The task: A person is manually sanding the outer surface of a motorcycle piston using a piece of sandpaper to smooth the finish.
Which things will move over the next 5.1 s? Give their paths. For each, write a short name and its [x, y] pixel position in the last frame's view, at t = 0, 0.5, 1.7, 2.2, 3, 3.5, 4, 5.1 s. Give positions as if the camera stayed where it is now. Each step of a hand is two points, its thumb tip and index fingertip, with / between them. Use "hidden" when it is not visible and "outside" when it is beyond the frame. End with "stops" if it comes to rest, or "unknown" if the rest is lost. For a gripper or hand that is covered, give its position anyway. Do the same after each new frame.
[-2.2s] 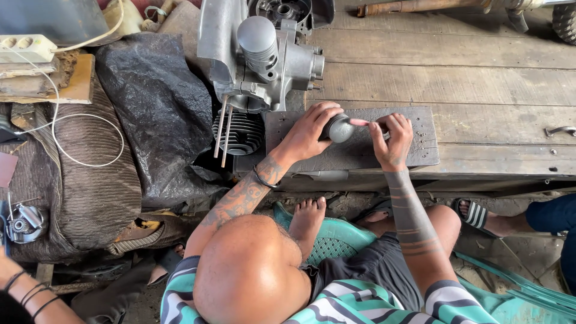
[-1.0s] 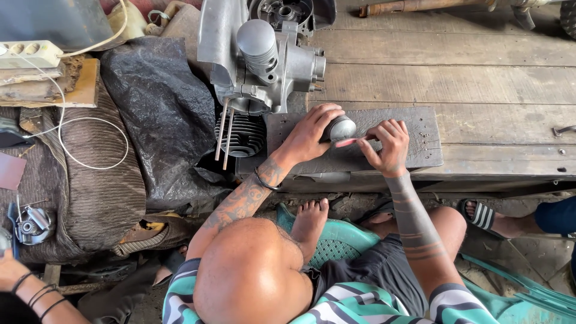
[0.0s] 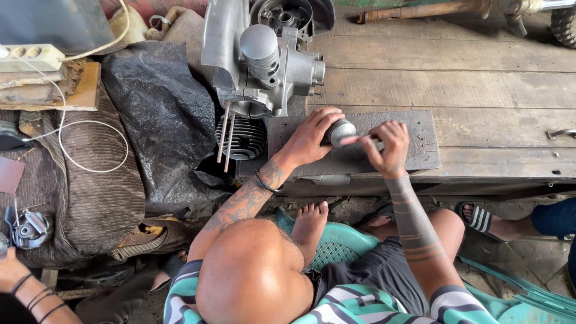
pink sandpaper-wrapped stick: [353, 140] [352, 138] [362, 125] [362, 125] [360, 125] [361, 126] [356, 129] [354, 134]

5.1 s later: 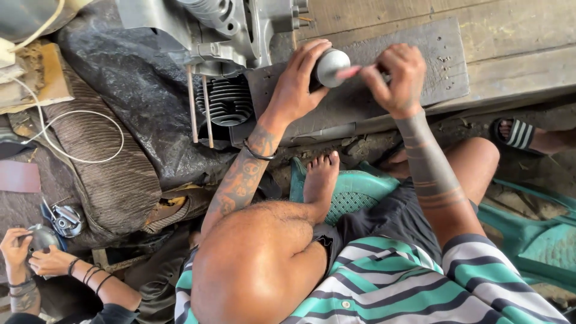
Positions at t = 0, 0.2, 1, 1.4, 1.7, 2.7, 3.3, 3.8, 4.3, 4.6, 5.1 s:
silver motorcycle piston: [331, 68] [331, 69] [341, 75] [340, 72] [323, 73] [332, 63] [328, 61] [326, 60] [332, 67] [334, 73] [332, 66]
pink sandpaper-wrapped stick: [352, 71] [344, 83] [351, 79] [359, 65] [351, 76] [359, 57] [354, 61] [356, 56] [352, 67] stops
left hand: [333, 85]/[330, 45] [332, 85]/[330, 47] [352, 89]/[345, 53] [347, 82]/[339, 46] [332, 88]/[317, 51] [339, 82]/[319, 40] [341, 83]/[321, 39] [336, 79]/[324, 43] [328, 91]/[330, 51] [337, 92]/[331, 54] [330, 90]/[332, 49]
right hand: [367, 62]/[381, 73] [361, 69]/[377, 76] [366, 68]/[378, 78] [370, 64]/[379, 70] [360, 73]/[374, 75] [372, 58]/[383, 77] [365, 61]/[376, 76] [365, 59]/[376, 76] [360, 68]/[371, 79] stops

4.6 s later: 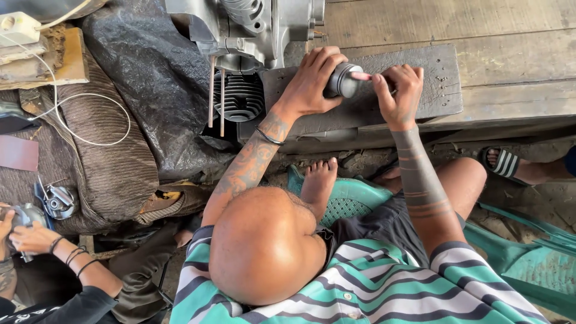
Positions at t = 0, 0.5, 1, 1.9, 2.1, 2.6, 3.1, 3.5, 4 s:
pink sandpaper-wrapped stick: [364, 76] [362, 77] [355, 85] [369, 62] [355, 80] [351, 85] [352, 82] [357, 72] [353, 80]

